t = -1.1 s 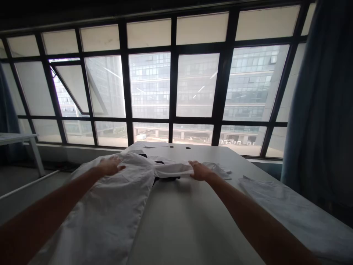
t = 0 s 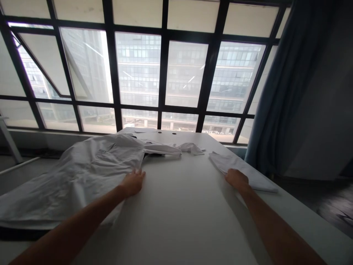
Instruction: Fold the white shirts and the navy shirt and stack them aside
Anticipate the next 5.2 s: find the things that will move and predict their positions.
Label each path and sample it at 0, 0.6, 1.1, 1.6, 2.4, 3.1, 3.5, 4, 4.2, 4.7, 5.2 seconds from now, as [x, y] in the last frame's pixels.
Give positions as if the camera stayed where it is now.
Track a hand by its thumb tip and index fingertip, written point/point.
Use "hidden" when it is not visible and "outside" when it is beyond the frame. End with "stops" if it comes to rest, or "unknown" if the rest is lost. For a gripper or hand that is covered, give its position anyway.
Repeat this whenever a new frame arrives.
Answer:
white button-up shirt: [242, 171] [161, 208] [162, 206] [173, 224] [170, 220] [173, 224] [176, 222] [176, 220] [173, 219] [167, 214] [167, 219]
right hand: [228, 176]/[228, 177] [188, 183]/[191, 185] [183, 184]/[184, 187] [204, 178]/[197, 185] [196, 183]/[203, 187] [176, 200]/[170, 192] unknown

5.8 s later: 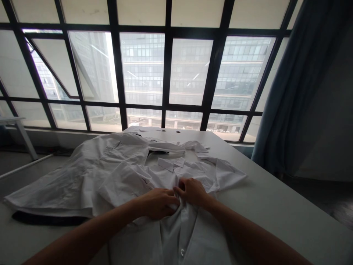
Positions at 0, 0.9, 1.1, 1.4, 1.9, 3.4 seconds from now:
left hand: [171, 213]/[179, 209] [178, 187]/[178, 188] [179, 187]/[179, 188] [178, 185]/[178, 188] [178, 187]/[179, 188] [180, 181]/[178, 186]
right hand: [176, 188]/[180, 189] [181, 184]/[181, 189] [181, 184]/[180, 189] [181, 184]/[180, 188] [183, 184]/[181, 188] [179, 182]/[179, 186]

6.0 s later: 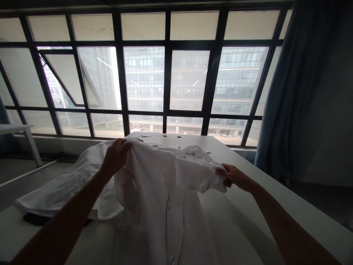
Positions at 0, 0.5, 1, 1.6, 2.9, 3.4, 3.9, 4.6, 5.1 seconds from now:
white button-up shirt: [168, 191] [106, 152] [112, 158] [113, 157] [107, 160] [110, 160] stops
right hand: [214, 169]/[213, 171] [166, 141]/[166, 140] [164, 161]/[164, 154] [168, 155]/[170, 152] unknown

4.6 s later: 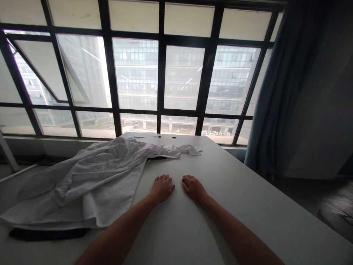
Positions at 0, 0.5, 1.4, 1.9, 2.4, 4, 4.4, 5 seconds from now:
white button-up shirt: [99, 168] [99, 168] [99, 168] [101, 168] [140, 198] [162, 212] [164, 207] [164, 209]
left hand: [174, 186]/[173, 180] [174, 187]/[172, 181] [150, 175]/[150, 175] [109, 176]/[110, 175] [192, 234]/[179, 235] [140, 192]/[140, 185] [139, 197]/[142, 190] [142, 194]/[140, 193]
right hand: [184, 184]/[182, 182] [184, 185]/[182, 183] [185, 188]/[183, 187] [185, 188]/[183, 187] [184, 189]/[180, 177] [200, 181]/[203, 178] [212, 178]/[213, 177] [187, 228]/[180, 217]

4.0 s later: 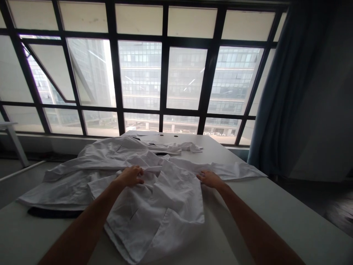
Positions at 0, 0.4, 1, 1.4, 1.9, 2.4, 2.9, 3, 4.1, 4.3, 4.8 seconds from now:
white button-up shirt: [163, 202] [164, 198] [163, 199] [167, 178] [173, 173] [179, 186] [173, 210] [173, 211] [178, 196] [176, 195] [173, 187]
left hand: [142, 182]/[142, 175] [141, 185]/[144, 180] [144, 182]/[142, 182] [144, 183]/[147, 182] [141, 174]/[137, 176] [107, 149]/[117, 158] [145, 186]/[146, 180] [144, 190]/[149, 180] [151, 173]/[149, 166] [153, 174]/[151, 168] [154, 161]/[152, 162]
right hand: [200, 173]/[202, 172] [211, 171]/[212, 171] [186, 212]/[179, 203] [210, 177]/[206, 175] [215, 172]/[212, 169] [238, 159]/[227, 162] [204, 179]/[204, 177] [205, 184]/[203, 180] [204, 168]/[207, 166] [198, 163]/[204, 165] [184, 160]/[187, 161]

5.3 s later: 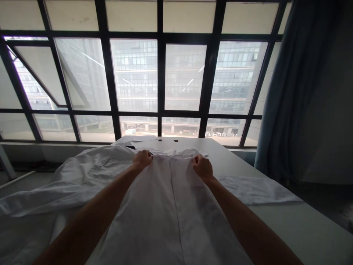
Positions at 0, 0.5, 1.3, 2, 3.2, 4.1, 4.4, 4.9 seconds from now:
white button-up shirt: [174, 206] [177, 215] [177, 216] [180, 218] stops
left hand: [153, 157]/[151, 158] [163, 186]/[163, 178] [172, 183]/[171, 184] [180, 181]/[175, 187] [178, 179]/[175, 185] [176, 179]/[175, 185] [177, 178]/[177, 183] [176, 184]/[178, 177]
right hand: [195, 159]/[195, 160] [184, 183]/[184, 182] [171, 182]/[175, 182] [178, 181]/[178, 183] [179, 180]/[179, 182] [175, 181]/[178, 183] [179, 179]/[179, 183] [177, 185]/[175, 182]

